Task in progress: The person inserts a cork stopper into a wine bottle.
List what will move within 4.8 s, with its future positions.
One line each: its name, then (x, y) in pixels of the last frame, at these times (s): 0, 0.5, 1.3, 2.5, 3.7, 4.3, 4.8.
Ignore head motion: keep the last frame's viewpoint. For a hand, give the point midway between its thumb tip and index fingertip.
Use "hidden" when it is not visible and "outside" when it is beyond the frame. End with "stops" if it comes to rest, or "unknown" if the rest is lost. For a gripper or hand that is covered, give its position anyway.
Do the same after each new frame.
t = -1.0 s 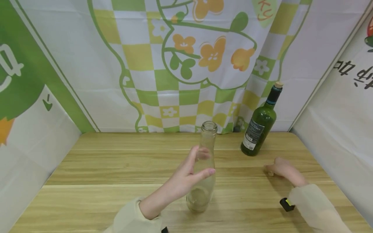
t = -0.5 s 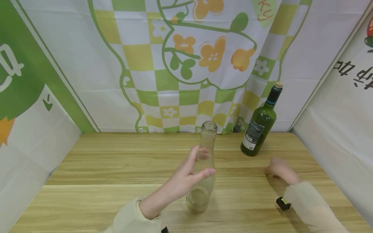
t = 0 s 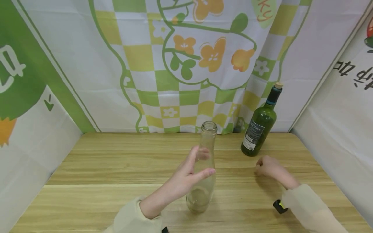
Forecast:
cork stopper: (257, 171) (246, 156) (242, 134) (225, 109) (210, 118) stops
right hand: (251, 166) (238, 156) (234, 135) (216, 112) (202, 119) stops

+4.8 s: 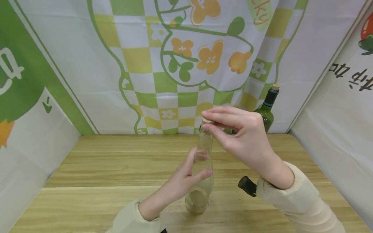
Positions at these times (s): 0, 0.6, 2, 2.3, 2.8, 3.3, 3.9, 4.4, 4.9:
clear glass bottle: (201, 174) (201, 174) (201, 173) (201, 173) (201, 173) (213, 173) (255, 163) (285, 155) (305, 148)
cork stopper: (207, 122) (207, 123) (207, 122) (207, 122) (207, 121) (223, 122) (281, 116) (328, 102) (351, 94)
left hand: (204, 158) (204, 158) (197, 173) (196, 177) (194, 183) (207, 185) (239, 179) (260, 168) (278, 160)
right hand: (197, 123) (198, 123) (199, 150) (197, 157) (193, 164) (205, 164) (245, 156) (275, 146) (294, 137)

